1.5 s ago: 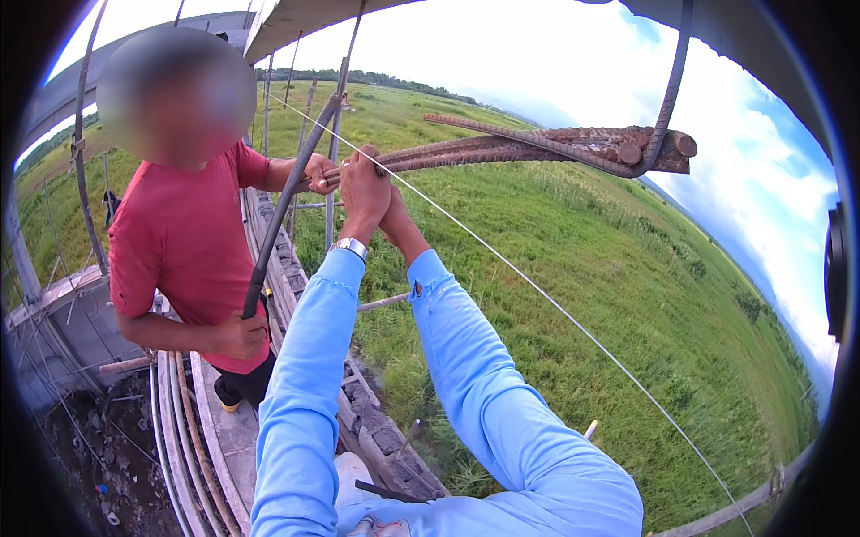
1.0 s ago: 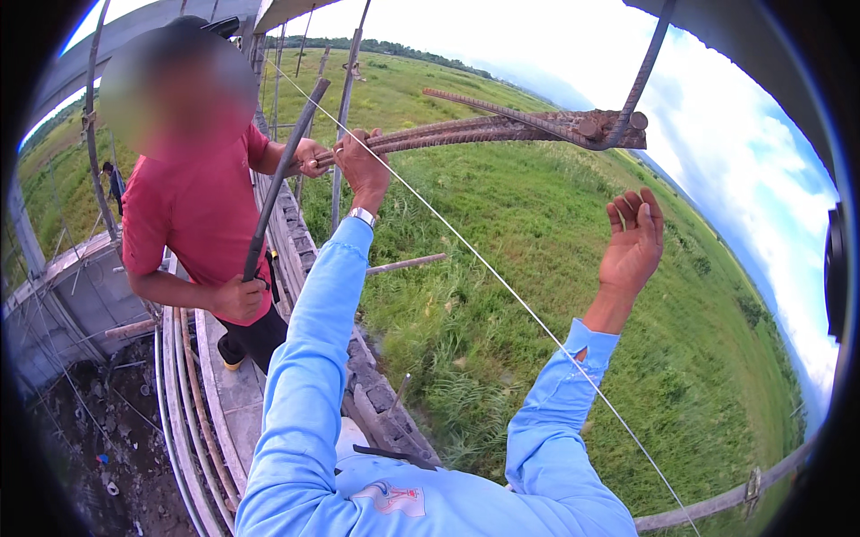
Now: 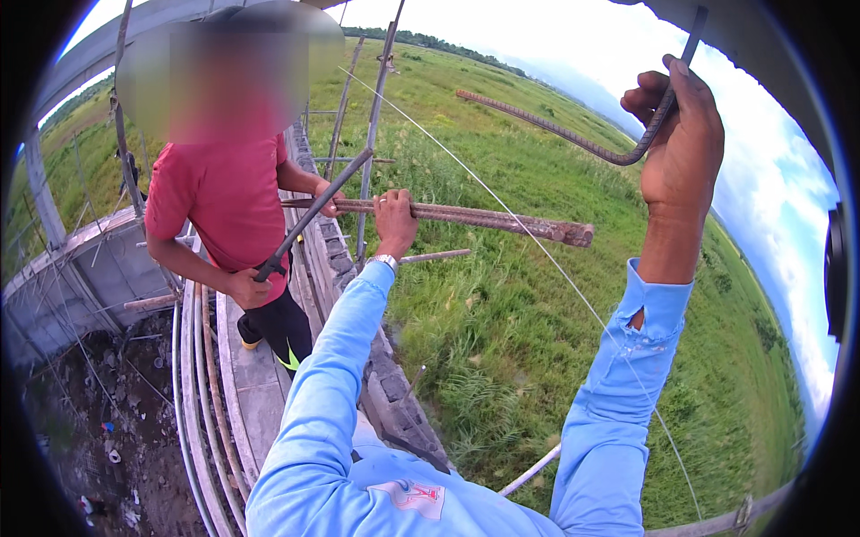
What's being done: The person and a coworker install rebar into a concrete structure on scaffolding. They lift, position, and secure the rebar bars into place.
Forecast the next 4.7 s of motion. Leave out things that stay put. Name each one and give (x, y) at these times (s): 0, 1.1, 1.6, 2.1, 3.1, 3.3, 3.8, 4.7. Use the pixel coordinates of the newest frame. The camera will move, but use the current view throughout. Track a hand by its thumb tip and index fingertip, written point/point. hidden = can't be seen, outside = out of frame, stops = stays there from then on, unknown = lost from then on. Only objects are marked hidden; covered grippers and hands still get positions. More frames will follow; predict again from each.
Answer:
L-shaped bent rebar: (621, 160) (629, 175) (626, 167) (623, 159) (609, 152) (617, 135) (613, 137) (599, 143)
left hand: (410, 212)/(409, 199) (490, 75)/(520, 79) unknown

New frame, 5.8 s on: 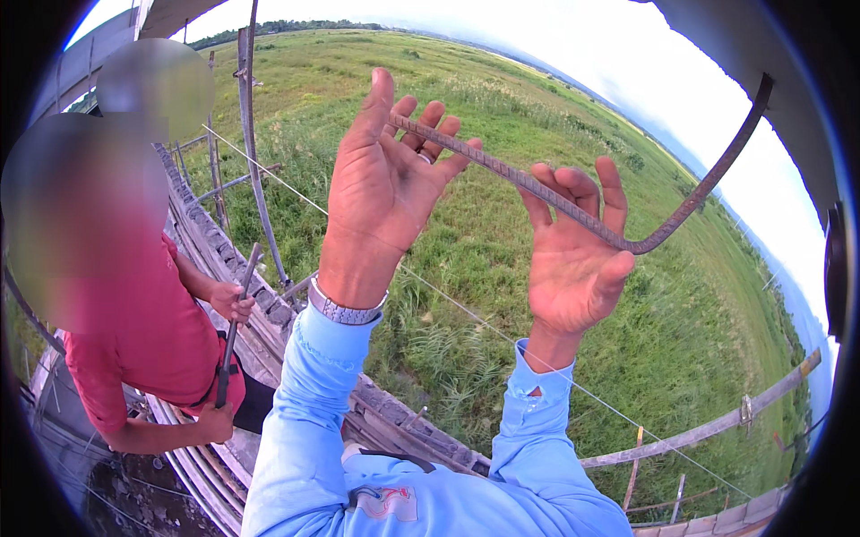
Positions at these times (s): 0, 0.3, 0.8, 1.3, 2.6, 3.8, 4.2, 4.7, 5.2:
L-shaped bent rebar: (632, 247) (622, 232) (611, 238) (618, 236) stops
left hand: (374, 86)/(419, 101) (197, 400)/(194, 325) (475, 465)/(470, 453) (449, 474)/(442, 464) (498, 509)/(489, 502) (483, 519)/(473, 511) stops
right hand: (644, 255)/(610, 161) (745, 200)/(689, 124) (707, 147)/(662, 111) (689, 304)/(686, 289) (504, 480)/(496, 474) (532, 534)/(519, 523) (529, 529)/(514, 517) (530, 529)/(513, 515) (528, 536)/(511, 525)

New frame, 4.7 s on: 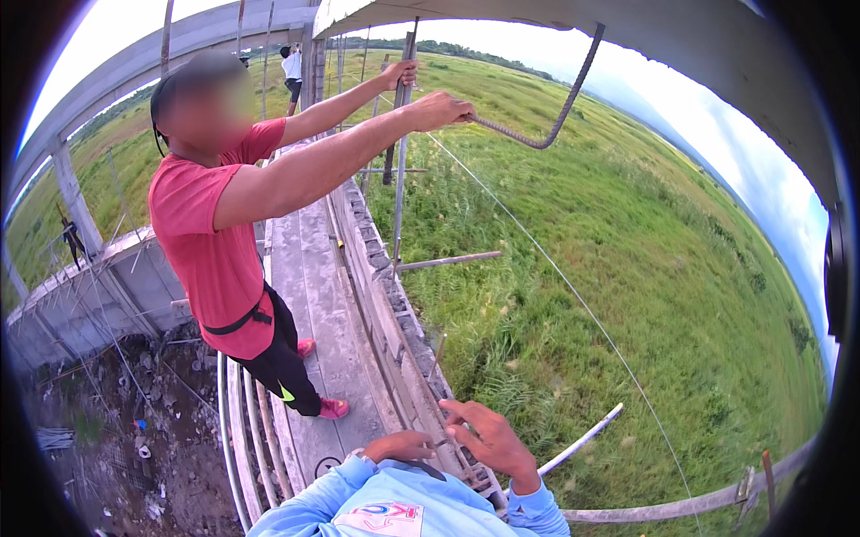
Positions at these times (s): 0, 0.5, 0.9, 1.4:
left hand: (433, 457)/(430, 451) (430, 462)/(429, 454) (427, 463)/(424, 456) (402, 468)/(396, 463)
right hand: (452, 431)/(447, 402) (448, 448)/(440, 423) (473, 465)/(472, 452) (479, 475)/(482, 470)

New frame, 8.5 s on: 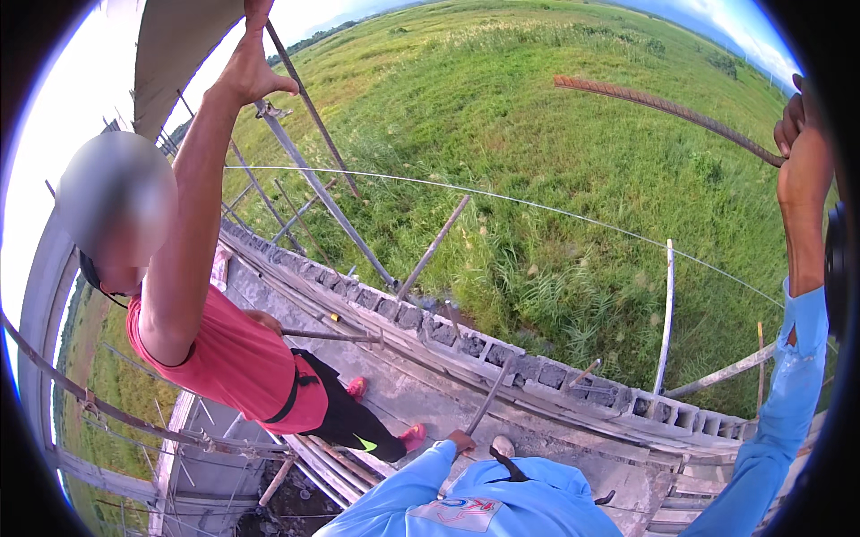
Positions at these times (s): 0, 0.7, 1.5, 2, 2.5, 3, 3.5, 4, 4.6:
dark steel pipe: (438, 436) (465, 425) (494, 411) (499, 415) (496, 411) (498, 408) (495, 412) (493, 413) (487, 416)

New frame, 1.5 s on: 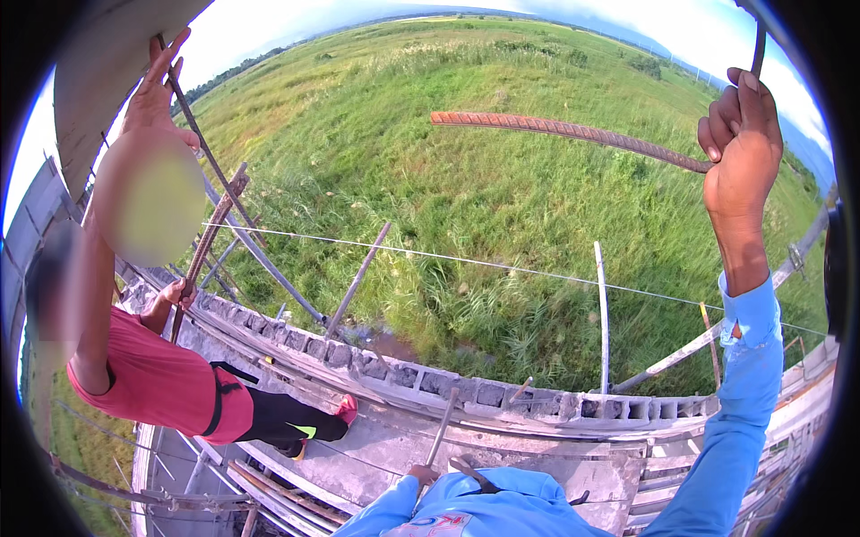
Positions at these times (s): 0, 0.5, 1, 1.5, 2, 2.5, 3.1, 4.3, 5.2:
dark steel pipe: (438, 436) (444, 439) (441, 436) (442, 433) (440, 438) (438, 438) (432, 442) (429, 446) (400, 424)
left hand: (441, 476)/(437, 479) (438, 481)/(437, 481) (442, 475)/(435, 480) (441, 477)/(436, 481) (442, 479)/(437, 484) (441, 480)/(437, 486) (440, 480)/(436, 485) (436, 482)/(432, 487) (407, 462)/(405, 466)

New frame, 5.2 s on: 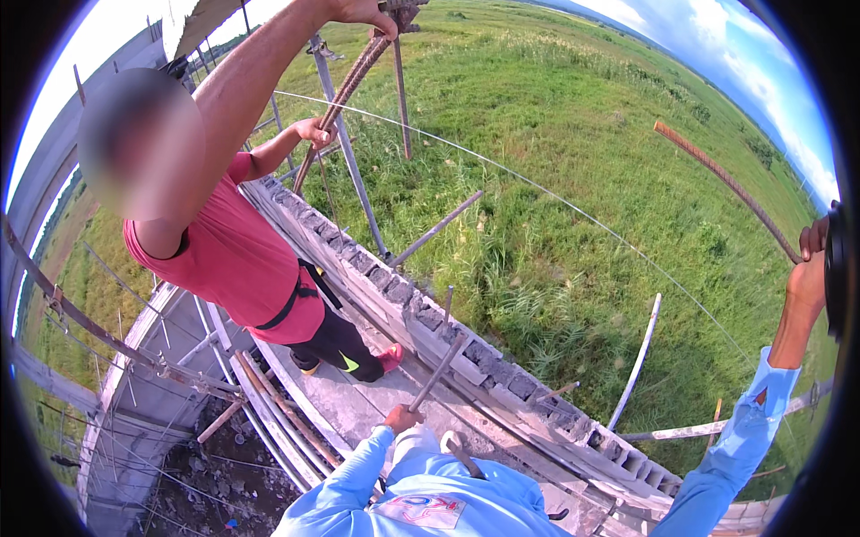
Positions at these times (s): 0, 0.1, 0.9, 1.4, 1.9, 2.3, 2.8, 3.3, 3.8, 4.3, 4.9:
dark steel pipe: (433, 379) (430, 378) (406, 287) (408, 254) (406, 232) (407, 189) (409, 164) (408, 153) (409, 152) (425, 161) (418, 147)
left hand: (423, 416)/(418, 419) (426, 412)/(420, 416) (419, 321)/(418, 335) (423, 280)/(424, 291) (424, 262)/(425, 273) (431, 217)/(431, 229) (434, 194)/(434, 211) (431, 183)/(431, 198) (429, 183)/(428, 200) (436, 194)/(431, 202) (425, 191)/(422, 193)

